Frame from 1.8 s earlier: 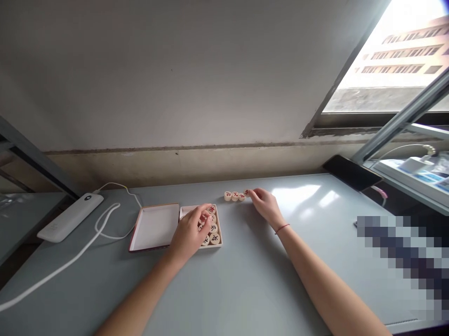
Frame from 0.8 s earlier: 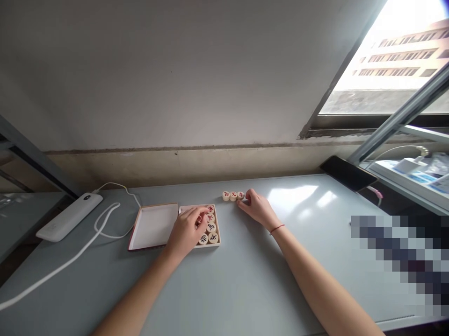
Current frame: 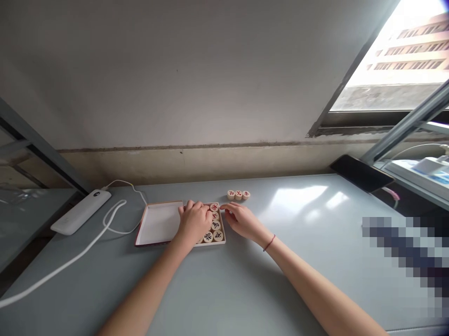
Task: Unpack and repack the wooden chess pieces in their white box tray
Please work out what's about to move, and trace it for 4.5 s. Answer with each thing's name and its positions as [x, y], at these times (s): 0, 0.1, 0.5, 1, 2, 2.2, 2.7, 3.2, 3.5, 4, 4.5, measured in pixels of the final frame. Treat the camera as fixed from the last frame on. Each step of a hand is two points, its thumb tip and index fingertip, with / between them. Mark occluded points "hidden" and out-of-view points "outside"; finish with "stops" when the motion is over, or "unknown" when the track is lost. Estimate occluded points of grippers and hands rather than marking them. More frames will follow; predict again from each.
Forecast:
round wooden chess piece, red character: hidden hidden [214, 203] [248, 188] [253, 196] [253, 195] [254, 195] hidden hidden hidden hidden
round wooden chess piece, red character: hidden hidden hidden [210, 205] [207, 206] [210, 208] [217, 210] [254, 193] stops
left hand: [206, 210]/[211, 213] [208, 209]/[211, 212] [214, 205]/[211, 210] [210, 208]/[208, 208] [208, 207]/[208, 205] [210, 208]/[210, 206] [215, 214]/[215, 206] [210, 211]/[211, 204] [209, 211]/[211, 204] [189, 209]/[190, 215] [192, 217]/[192, 221]
right hand: [229, 212]/[219, 210] [227, 212]/[217, 210] [223, 213]/[217, 206] [246, 194]/[243, 186] [253, 197]/[251, 188] [240, 201]/[236, 191] [219, 220]/[213, 213] [255, 195]/[254, 191] [254, 197]/[254, 193] [216, 221]/[216, 205] [211, 229]/[214, 212]

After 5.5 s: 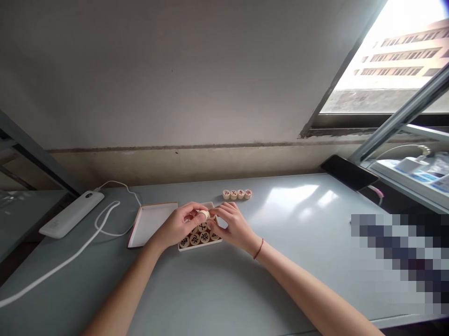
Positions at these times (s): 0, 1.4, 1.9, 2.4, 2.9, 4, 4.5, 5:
round wooden chess piece, red character: [203, 215] [228, 202] stops
round wooden chess piece, red character: hidden hidden hidden hidden hidden [195, 206] [204, 209] [232, 200]
left hand: [205, 214]/[208, 212] [209, 216]/[211, 206] [205, 214]/[210, 209] [193, 212]/[198, 210] [194, 215]/[194, 221] [198, 209]/[201, 203] [208, 215]/[209, 205] [212, 220]/[215, 205]
right hand: [209, 221]/[207, 218] [233, 201]/[238, 209] [229, 206]/[235, 211] [225, 210]/[220, 211] [223, 215]/[209, 211] [238, 197]/[244, 207] [231, 199]/[242, 210] [228, 200]/[234, 211]

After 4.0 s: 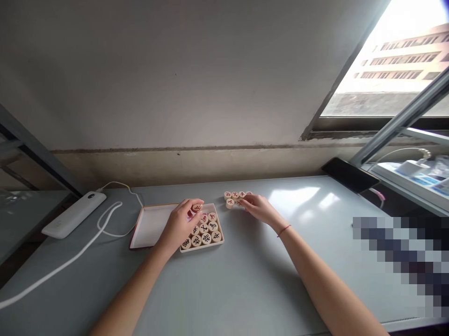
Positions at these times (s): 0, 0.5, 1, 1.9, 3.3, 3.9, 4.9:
round wooden chess piece, red character: [197, 207] [206, 211] [234, 202] [238, 200] stops
round wooden chess piece, red character: hidden hidden hidden hidden hidden [211, 212] [246, 201]
left hand: [200, 211]/[203, 205] [210, 217]/[211, 206] [214, 222]/[216, 207] [211, 221]/[215, 215] [206, 219]/[208, 216] [209, 213]/[212, 210] [211, 216]/[214, 213]
right hand: [240, 199]/[245, 209] [233, 201]/[244, 212] [230, 202]/[236, 213] [238, 208]/[245, 211] [216, 231]/[212, 212] [216, 223]/[212, 218] [244, 198]/[256, 206]

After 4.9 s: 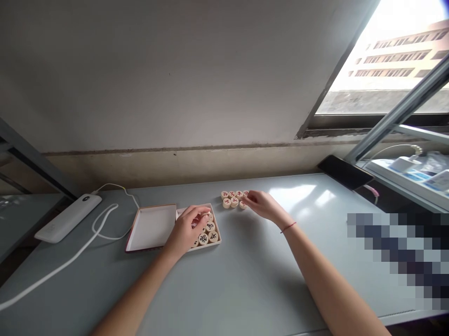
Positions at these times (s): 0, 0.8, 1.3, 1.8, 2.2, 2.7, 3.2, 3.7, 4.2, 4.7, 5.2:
round wooden chess piece, red character: hidden hidden hidden hidden hidden hidden [212, 216] [243, 196] [250, 204] stops
round wooden chess piece, red character: hidden hidden hidden hidden hidden hidden hidden [206, 209] [204, 215] [209, 221] [210, 226]
left hand: [207, 217]/[211, 214] [208, 217]/[213, 215] [208, 218]/[213, 218] [206, 217]/[212, 218] [198, 220]/[204, 216] [208, 222]/[217, 217] [210, 219]/[213, 219] [206, 216]/[202, 219] [208, 219]/[201, 215] [211, 219]/[210, 220] [218, 230]/[216, 224]
right hand: [241, 198]/[253, 206] [248, 199]/[254, 207] [242, 205]/[252, 211] [244, 208]/[249, 211] [229, 216]/[222, 211] [221, 223]/[210, 214] [217, 221]/[211, 221] [243, 195]/[241, 202] [250, 205]/[256, 210] [249, 202]/[257, 209] [224, 212]/[234, 219]

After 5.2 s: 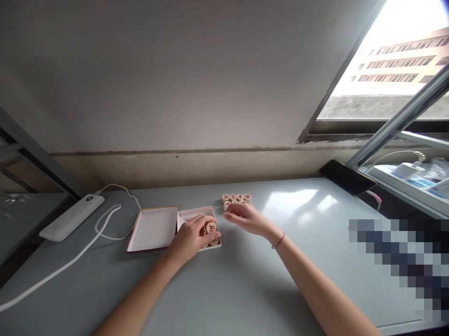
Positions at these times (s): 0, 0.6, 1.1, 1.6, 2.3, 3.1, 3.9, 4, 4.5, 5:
round wooden chess piece, red character: [210, 227] [250, 200] stops
round wooden chess piece, black character: hidden hidden hidden hidden hidden [185, 233] [209, 229] [221, 227] [228, 218] [229, 216]
left hand: [219, 231]/[216, 225] [218, 228]/[217, 222] [216, 227]/[217, 226] [215, 226]/[216, 225] [189, 214]/[190, 221] [187, 234]/[189, 233] [204, 233]/[206, 231] [193, 227]/[198, 226] [182, 229]/[186, 234] [183, 229]/[186, 234]
right hand: [224, 213]/[234, 221] [248, 199]/[256, 206] [249, 201]/[262, 210] [248, 203]/[262, 212] [236, 218]/[234, 215] [212, 250]/[209, 223] [216, 237]/[215, 240] [222, 229]/[225, 235] [235, 220]/[244, 226] [230, 221]/[228, 218]

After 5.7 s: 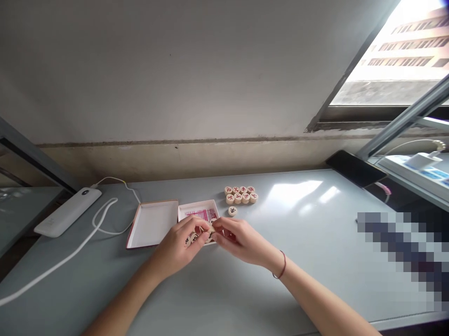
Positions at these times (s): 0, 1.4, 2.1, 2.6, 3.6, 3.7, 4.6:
round wooden chess piece, black character: [209, 230] [232, 207] stops
round wooden chess piece, black character: hidden hidden [205, 225] [247, 208] [241, 206] stops
left hand: [206, 232]/[208, 232] [190, 225]/[196, 227] [203, 226]/[206, 222] [197, 220]/[199, 216] [212, 237]/[218, 230] [212, 237]/[219, 232] [209, 232]/[205, 229]
right hand: [215, 235]/[215, 238] [218, 228]/[222, 222] [211, 236]/[210, 228] [247, 208]/[251, 217] [245, 206]/[256, 214] [244, 206]/[255, 214] [226, 225]/[229, 223]

